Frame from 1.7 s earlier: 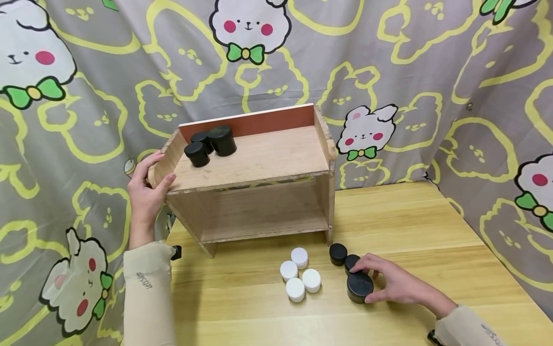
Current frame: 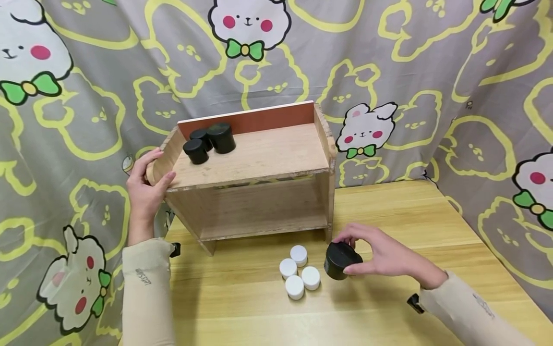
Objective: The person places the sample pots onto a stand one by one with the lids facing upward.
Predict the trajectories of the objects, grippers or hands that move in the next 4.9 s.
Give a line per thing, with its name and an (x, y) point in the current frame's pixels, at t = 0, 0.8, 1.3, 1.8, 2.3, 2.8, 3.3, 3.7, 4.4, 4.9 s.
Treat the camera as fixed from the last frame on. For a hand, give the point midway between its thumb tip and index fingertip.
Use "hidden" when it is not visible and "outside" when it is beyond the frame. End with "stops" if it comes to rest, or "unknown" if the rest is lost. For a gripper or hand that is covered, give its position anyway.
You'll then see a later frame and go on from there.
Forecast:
large black sample pot: (339, 260) (303, 218) (276, 185) (249, 158) (227, 150) (224, 150) (222, 152) (221, 152) (217, 152) (215, 152)
right hand: (340, 258) (301, 216) (273, 182) (245, 153) (222, 143) (218, 144) stops

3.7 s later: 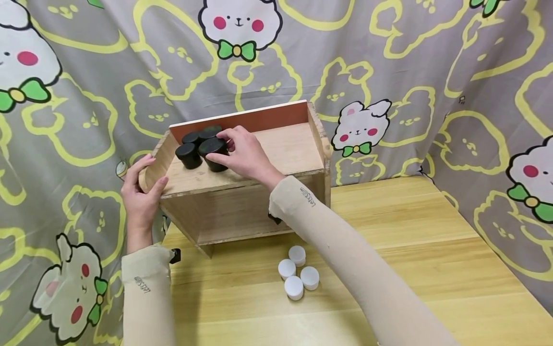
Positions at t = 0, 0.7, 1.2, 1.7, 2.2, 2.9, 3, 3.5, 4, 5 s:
right hand: (212, 147) (211, 148) (211, 148) (212, 148) (231, 163) (316, 216) (328, 219) (359, 243) (353, 258) (352, 263)

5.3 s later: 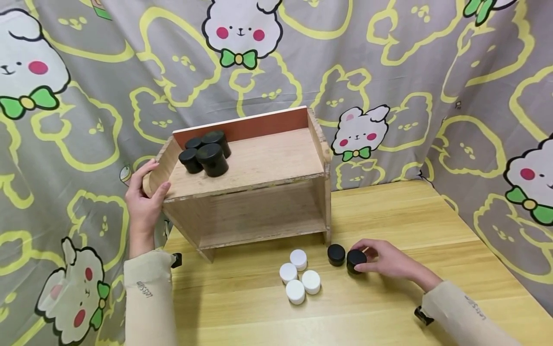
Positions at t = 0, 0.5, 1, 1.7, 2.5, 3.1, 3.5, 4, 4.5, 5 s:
small black sample pot: (356, 261) (356, 251) (347, 241) (312, 220) (273, 181) (250, 153) (241, 146) (237, 144) stops
right hand: (354, 263) (355, 252) (345, 242) (310, 222) (270, 179) (246, 149) (237, 141) (234, 138) stops

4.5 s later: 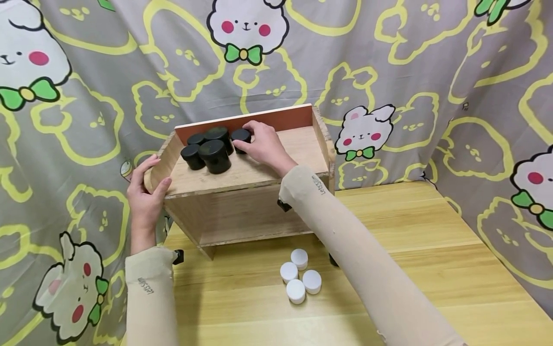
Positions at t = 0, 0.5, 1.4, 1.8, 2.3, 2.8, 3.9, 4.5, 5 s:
right hand: (237, 134) (237, 133) (238, 133) (241, 131) (258, 151) (303, 204) (338, 250) stops

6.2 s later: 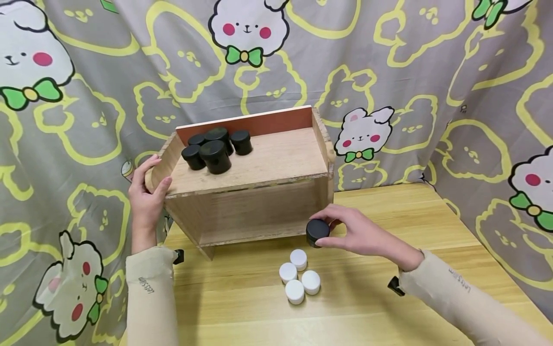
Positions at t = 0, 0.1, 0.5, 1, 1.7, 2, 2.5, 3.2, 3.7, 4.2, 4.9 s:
small black sample pot: (317, 232) (315, 229) (306, 214) (290, 190) (269, 158) (263, 152) (252, 152) (239, 154) stops
right hand: (314, 235) (312, 231) (304, 217) (286, 191) (263, 155) (258, 149) (247, 148) (238, 149) (240, 149) (240, 150) (252, 149)

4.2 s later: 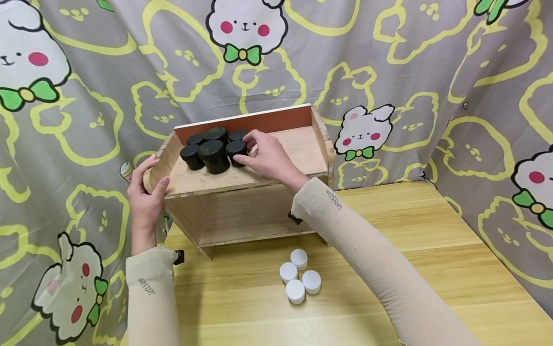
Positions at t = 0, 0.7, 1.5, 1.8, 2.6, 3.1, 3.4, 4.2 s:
white sample pot: (311, 282) (311, 282) (311, 282) (311, 282) (311, 281) (311, 281) (311, 279) (311, 266)
right hand: (239, 149) (250, 149) (305, 238) (311, 255) (310, 282) (310, 284) (310, 282) (310, 271)

